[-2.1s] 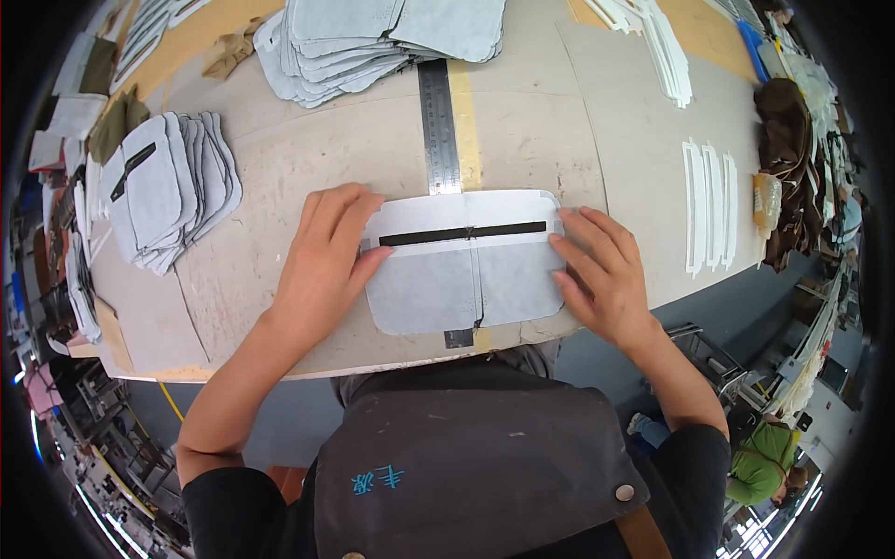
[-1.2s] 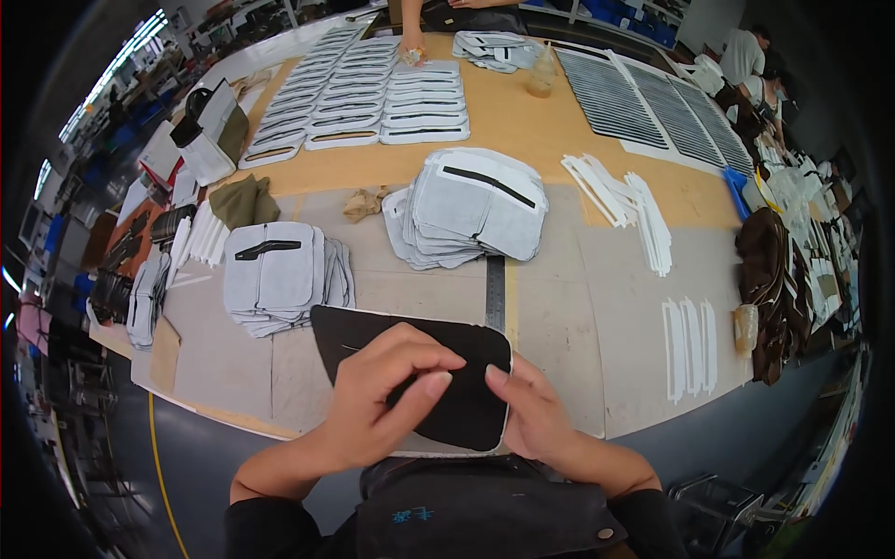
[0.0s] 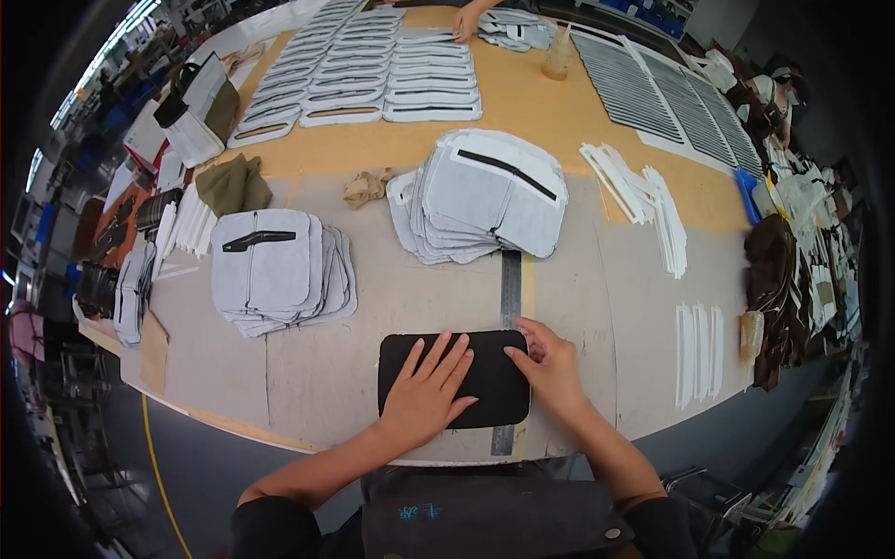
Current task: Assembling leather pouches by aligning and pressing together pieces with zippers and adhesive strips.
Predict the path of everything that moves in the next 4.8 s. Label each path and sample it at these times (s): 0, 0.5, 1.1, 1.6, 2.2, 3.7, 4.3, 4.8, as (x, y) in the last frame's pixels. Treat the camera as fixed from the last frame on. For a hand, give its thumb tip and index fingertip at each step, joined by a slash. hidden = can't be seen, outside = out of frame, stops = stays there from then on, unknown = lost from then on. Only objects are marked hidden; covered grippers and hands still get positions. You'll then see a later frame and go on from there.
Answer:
gray and black zipper panel with white strip: (456, 379) (458, 378) (458, 383) (449, 374) (447, 385) (510, 375) (515, 376) (529, 380)
left hand: (469, 402)/(467, 355) (413, 413)/(406, 358) (415, 429)/(405, 360) (394, 350)/(393, 313) (449, 370)/(445, 370) (537, 417)/(566, 396) (506, 376)/(531, 357) (462, 346)/(476, 332)
right hand: (509, 350)/(514, 320) (528, 346)/(522, 320) (492, 410)/(496, 352) (508, 375)/(516, 333) (440, 423)/(464, 336) (580, 414)/(585, 382) (582, 413)/(586, 382) (591, 416)/(594, 384)

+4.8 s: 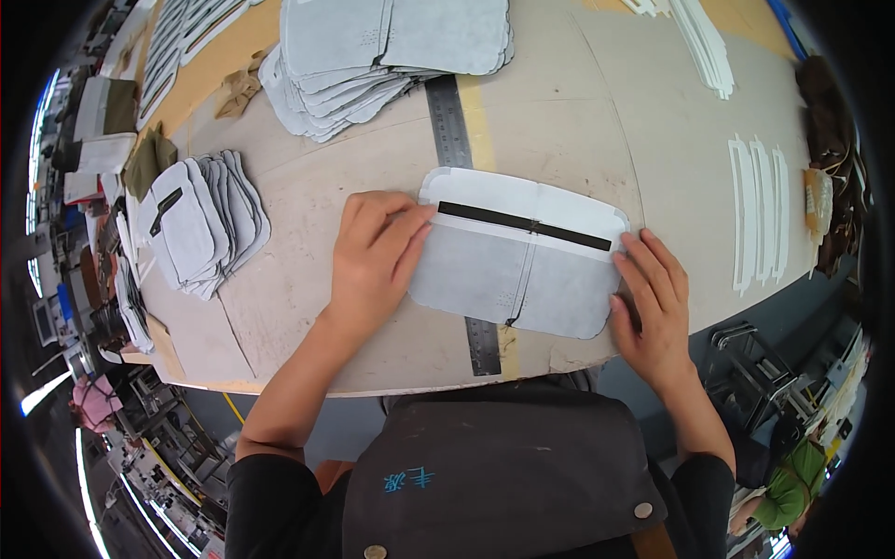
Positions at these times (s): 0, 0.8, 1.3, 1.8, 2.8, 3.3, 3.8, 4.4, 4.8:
gray and black zipper panel with white strip: (526, 254) (535, 253) (526, 249) (526, 250) (407, 13) (373, 18) stops
gray zipper panel: (179, 221) (179, 221) (179, 221) (179, 221) (179, 221) (179, 225) (192, 254) (460, 285) (477, 283)
left hand: (417, 229)/(425, 208) (408, 255)/(433, 225) (516, 306)/(529, 226) (507, 284)/(511, 201) outside (246, 238)/(214, 237) (280, 275)/(267, 272) (391, 251)/(376, 235) (375, 230)/(376, 242)
right hand: (619, 299)/(617, 257) (625, 298)/(620, 256) (539, 291)/(543, 216) (545, 247)/(540, 196) (626, 170)/(618, 130) (549, 203)/(530, 175) (525, 208)/(492, 207) (540, 207)/(533, 216) (583, 210)/(604, 256)

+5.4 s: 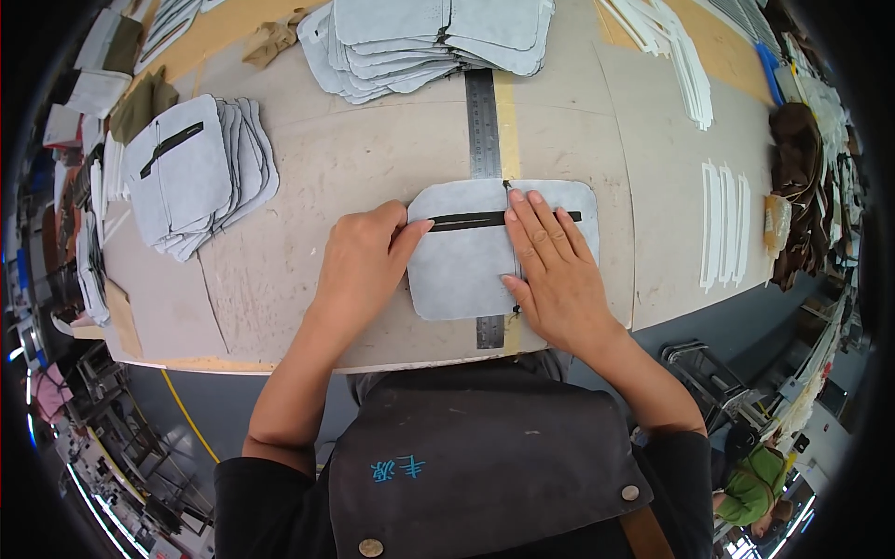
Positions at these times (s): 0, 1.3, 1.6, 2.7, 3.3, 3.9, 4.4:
left hand: (421, 223)/(393, 239) (474, 276)/(457, 197) (528, 286)/(523, 204) (479, 293)/(491, 220) (468, 292)/(487, 210) (674, 290)/(693, 271) (686, 290)/(686, 275)

